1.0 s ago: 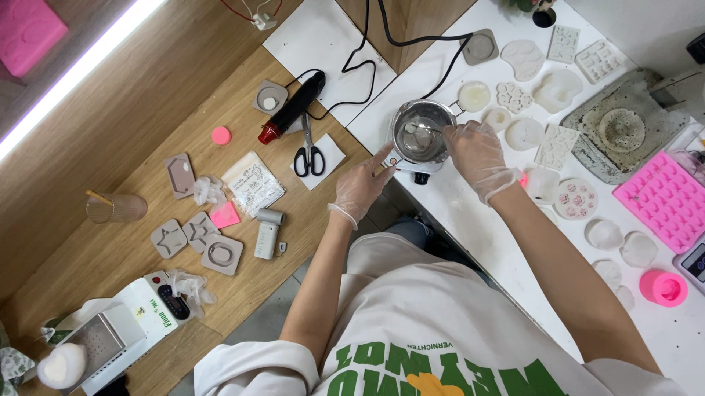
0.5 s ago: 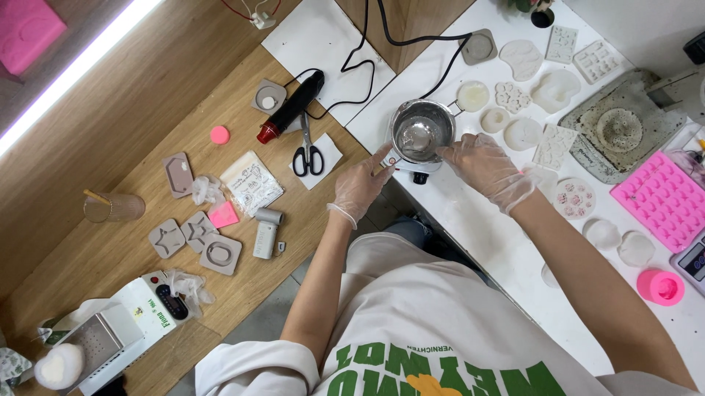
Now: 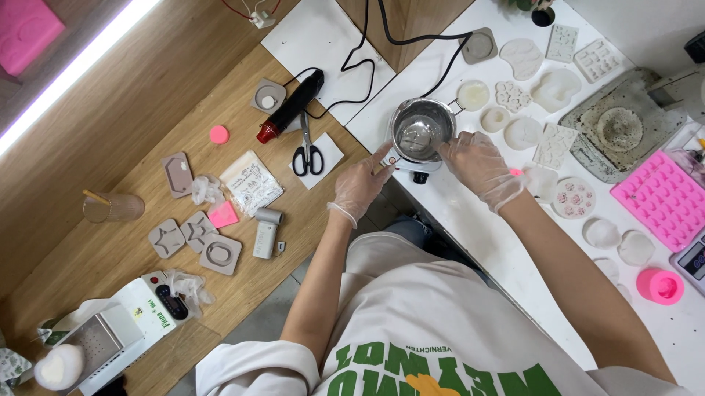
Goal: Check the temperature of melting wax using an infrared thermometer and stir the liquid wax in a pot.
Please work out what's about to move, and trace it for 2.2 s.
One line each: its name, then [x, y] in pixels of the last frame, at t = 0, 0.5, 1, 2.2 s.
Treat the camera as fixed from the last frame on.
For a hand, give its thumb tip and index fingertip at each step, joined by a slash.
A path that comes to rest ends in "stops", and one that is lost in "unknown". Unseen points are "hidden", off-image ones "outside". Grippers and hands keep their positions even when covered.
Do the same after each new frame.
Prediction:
right hand: [448, 146]/[448, 149] [446, 146]/[447, 150] [450, 156]/[445, 155] [442, 163]/[437, 156]

